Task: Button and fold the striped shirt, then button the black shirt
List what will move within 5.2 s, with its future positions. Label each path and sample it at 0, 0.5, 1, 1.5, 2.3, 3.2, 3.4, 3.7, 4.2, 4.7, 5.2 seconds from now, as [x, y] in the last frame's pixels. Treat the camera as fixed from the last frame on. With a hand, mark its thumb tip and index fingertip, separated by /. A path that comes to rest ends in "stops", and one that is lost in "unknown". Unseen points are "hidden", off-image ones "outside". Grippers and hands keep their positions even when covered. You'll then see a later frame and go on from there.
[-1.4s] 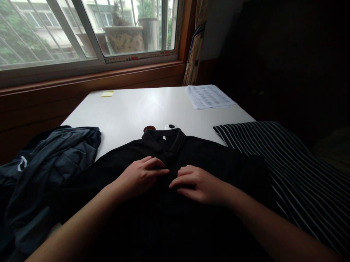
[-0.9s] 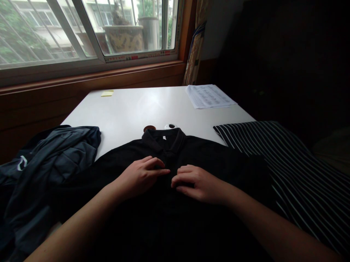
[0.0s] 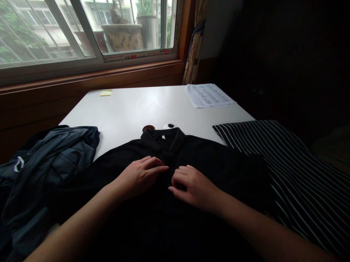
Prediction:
left hand: [155, 173]/[168, 169] [155, 173]/[168, 168] [160, 186]/[175, 181] [162, 187]/[173, 183] [159, 175]/[170, 171] [165, 169]/[168, 168] [164, 169]/[165, 171] [162, 169]/[162, 172] [163, 168]/[163, 170] [165, 166]/[166, 168] [165, 169]/[168, 166]
right hand: [171, 189]/[177, 190] [175, 175]/[176, 178] [181, 169]/[168, 163] [180, 167]/[175, 168] [180, 166]/[173, 167] [178, 168]/[170, 167] [179, 169]/[169, 167] [180, 168]/[169, 166] [180, 167]/[171, 165] [179, 169]/[169, 166] [180, 169]/[170, 168]

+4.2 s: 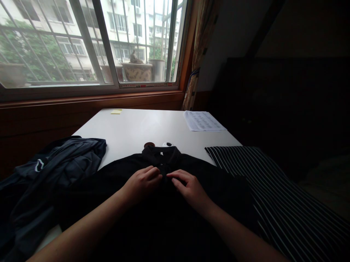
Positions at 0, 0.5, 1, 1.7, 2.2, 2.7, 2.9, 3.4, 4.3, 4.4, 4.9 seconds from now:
left hand: [160, 180]/[159, 183] [161, 179]/[162, 181] [161, 182]/[163, 180] [161, 180]/[162, 180] [162, 181]/[162, 179] [162, 180]/[163, 178] [162, 179]/[162, 176] [163, 179]/[162, 177] [161, 179]/[162, 179] stops

